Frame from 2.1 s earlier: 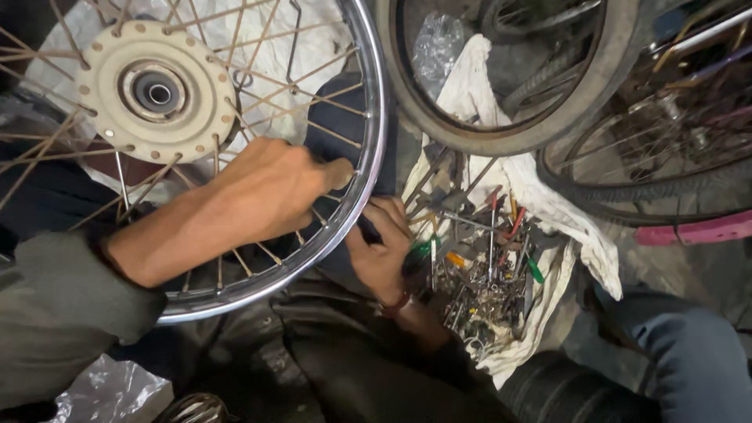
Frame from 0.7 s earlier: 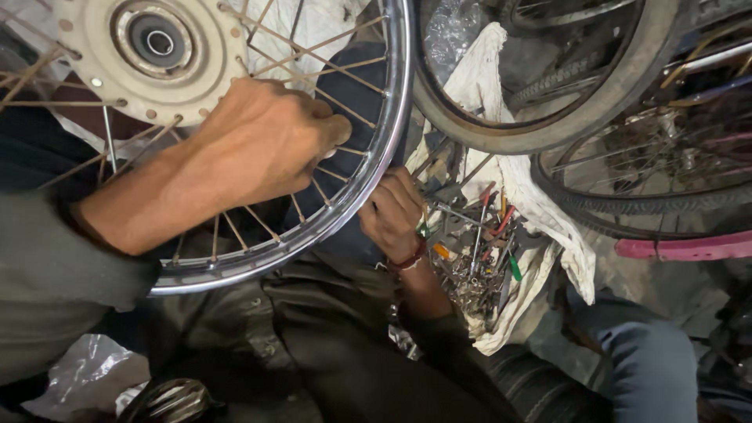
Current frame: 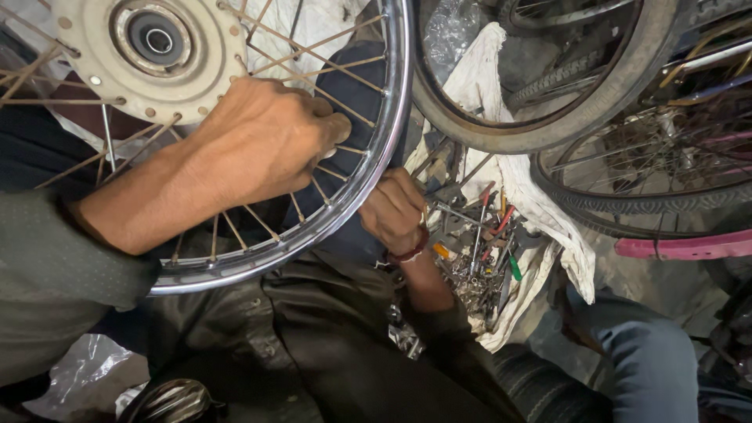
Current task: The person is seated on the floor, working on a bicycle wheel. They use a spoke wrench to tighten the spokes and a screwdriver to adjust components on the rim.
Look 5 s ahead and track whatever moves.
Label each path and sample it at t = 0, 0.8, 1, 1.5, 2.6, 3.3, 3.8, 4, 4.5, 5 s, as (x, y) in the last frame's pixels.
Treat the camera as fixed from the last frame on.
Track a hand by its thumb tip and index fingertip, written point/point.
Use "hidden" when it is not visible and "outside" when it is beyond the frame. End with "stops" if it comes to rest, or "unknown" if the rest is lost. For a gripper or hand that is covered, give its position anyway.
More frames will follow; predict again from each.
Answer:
chrome spoked wheel with cream hub: (159, 52) (157, 48) (155, 48) (156, 51) (136, 64) (135, 61) (133, 65) (134, 60) (131, 61) (119, 57)
left hand: (301, 150)/(319, 133) (308, 172)/(351, 153) (333, 187)/(363, 162) (341, 191)/(361, 160) (315, 208)/(350, 174) (303, 202)/(342, 165) (298, 201)/(341, 170) (299, 200)/(339, 170) (298, 202)/(344, 164) (303, 206)/(343, 161)
right hand: (359, 186)/(362, 187) (357, 186)/(361, 182) (358, 187)/(364, 184) (358, 191)/(362, 194) (347, 214)/(353, 216) (340, 213)/(344, 205) (339, 218)/(342, 210) (340, 215)/(342, 205) (341, 212)/(345, 206) (343, 204)/(347, 207)

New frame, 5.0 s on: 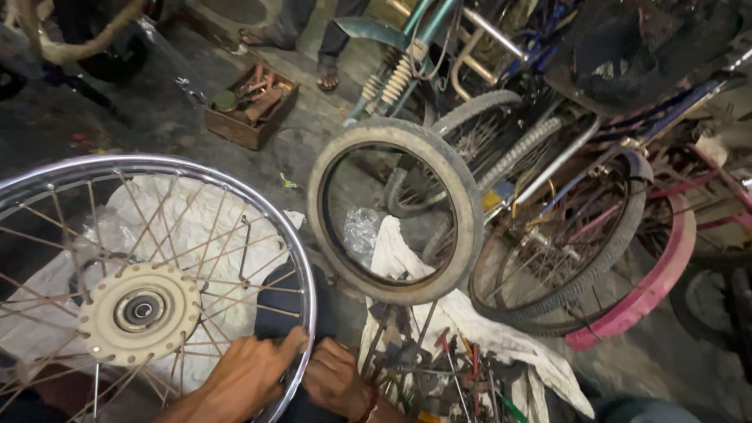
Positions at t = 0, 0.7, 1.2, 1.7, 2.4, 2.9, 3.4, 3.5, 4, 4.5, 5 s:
chrome spoked wheel with cream hub: (139, 310) (149, 304) (154, 304) (230, 303) (261, 326) (257, 328) (148, 302) (142, 308) (151, 309) (151, 306) (154, 311)
left hand: (274, 381)/(298, 334) (274, 379)/(299, 338) (280, 373)/(303, 333) (275, 382)/(288, 329) (282, 370)/(296, 326) (275, 370)/(290, 327) (294, 354)/(298, 333) (288, 361)/(301, 328) (297, 353)/(311, 320) (282, 357)/(304, 316) (293, 350)/(309, 324)
right hand: (304, 368)/(305, 369) (309, 365)/(309, 366) (310, 364)/(312, 362) (313, 353)/(316, 349) (316, 348)/(320, 342) (311, 350)/(315, 339) (311, 357)/(309, 350) (307, 359)/(305, 352) (302, 356)/(303, 341) (314, 338)/(321, 333) (346, 254)/(342, 264)

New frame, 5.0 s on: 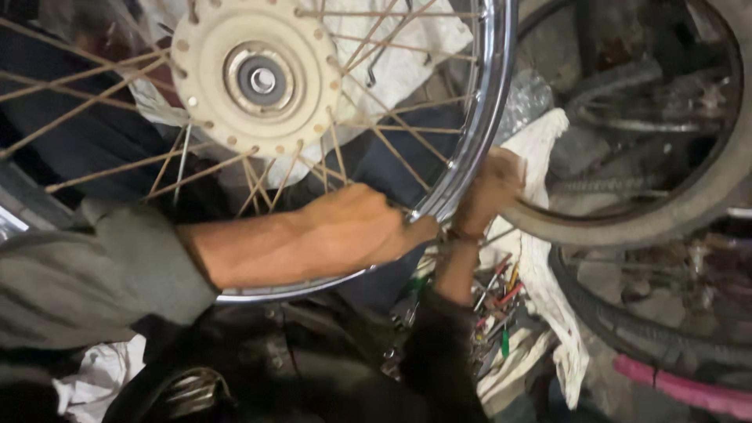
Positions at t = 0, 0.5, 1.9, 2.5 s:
chrome spoked wheel with cream hub: (253, 85) (260, 121) (193, 83) (171, 55)
red-handled screwdriver: hidden hidden (611, 155) outside
left hand: (387, 240)/(419, 221) (419, 267)/(435, 252) (336, 228)/(464, 183) unknown
right hand: (493, 148)/(476, 153) (418, 132)/(420, 141) (621, 143)/(635, 135) outside

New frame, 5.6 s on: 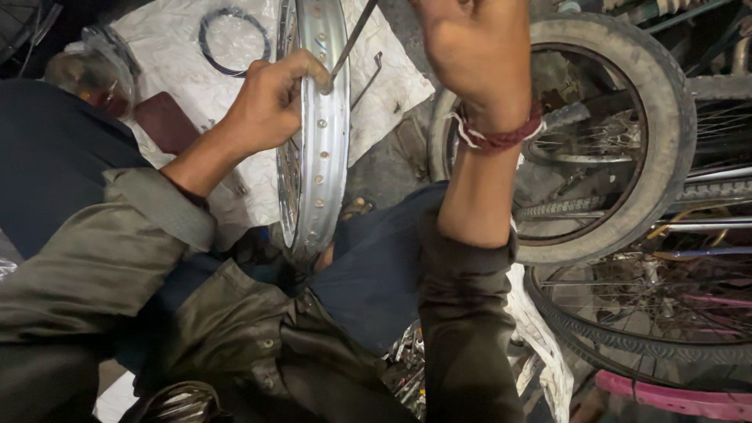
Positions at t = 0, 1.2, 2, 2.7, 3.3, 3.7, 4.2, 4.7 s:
red-handled screwdriver: (367, 16) (368, 14) (361, 13) (378, 7) (376, 3) outside outside outside
left hand: (313, 90)/(324, 84) (326, 108)/(332, 85) (328, 115)/(338, 89) (327, 115)/(332, 97) (325, 109)/(337, 92) (321, 106)/(336, 92) (322, 110)/(339, 98) (315, 111)/(340, 90)
right hand: outside/(444, 4) outside outside outside outside outside outside outside

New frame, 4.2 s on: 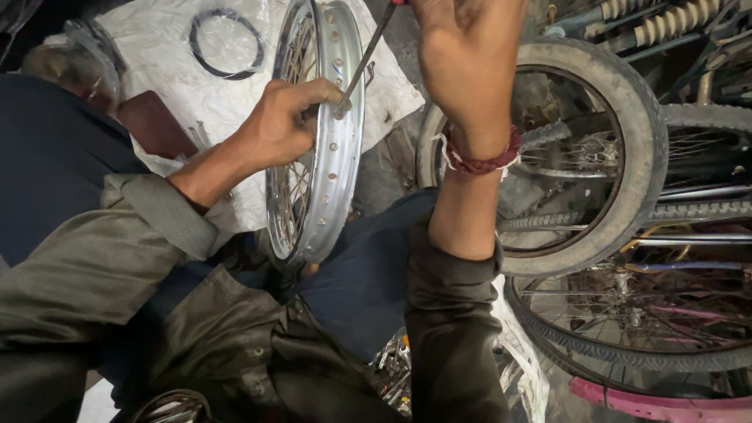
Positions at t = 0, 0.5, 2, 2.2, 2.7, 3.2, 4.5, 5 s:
red-handled screwdriver: (391, 11) (394, 11) (398, 35) (396, 38) (407, 29) (396, 26) (407, 32) (431, 12)
left hand: (325, 116)/(344, 106) (318, 116)/(345, 98) (337, 133)/(356, 98) (318, 136)/(349, 93) (338, 123)/(338, 71) (332, 122)/(334, 66) (304, 93)/(332, 70) (319, 94)/(322, 61)
right hand: outside outside/(433, 0) outside outside outside outside outside outside

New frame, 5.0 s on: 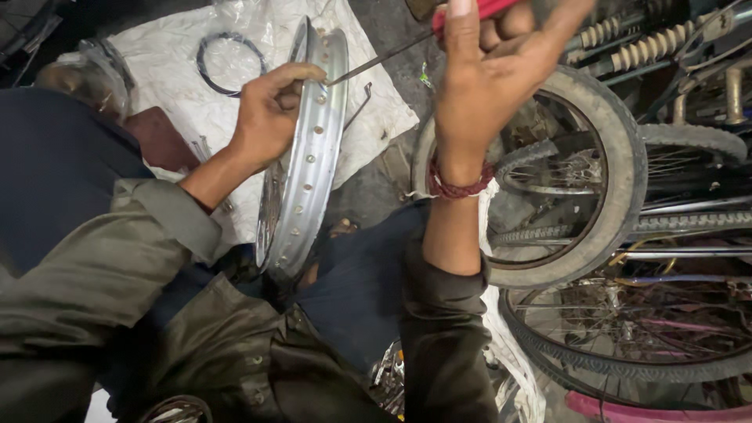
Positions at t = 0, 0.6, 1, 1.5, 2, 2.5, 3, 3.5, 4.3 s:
red-handled screwdriver: (428, 34) (417, 38) (404, 40) (404, 41) (401, 45) (398, 51) (396, 49) (383, 40) (386, 41)
left hand: (320, 109)/(322, 77) (309, 121)/(327, 103) (318, 146)/(335, 108) (316, 138)/(323, 116) (310, 137)/(319, 124) (311, 138)/(320, 123) (308, 137)/(317, 123) (289, 107)/(288, 71) (316, 134)/(329, 118)
right hand: outside (449, 3)/outside (445, 22)/(480, 2) (443, 17)/(475, 2) (449, 24)/(467, 11) (446, 30)/(468, 25) (442, 28)/(474, 13) (407, 15)/(455, 2) (409, 11)/outside

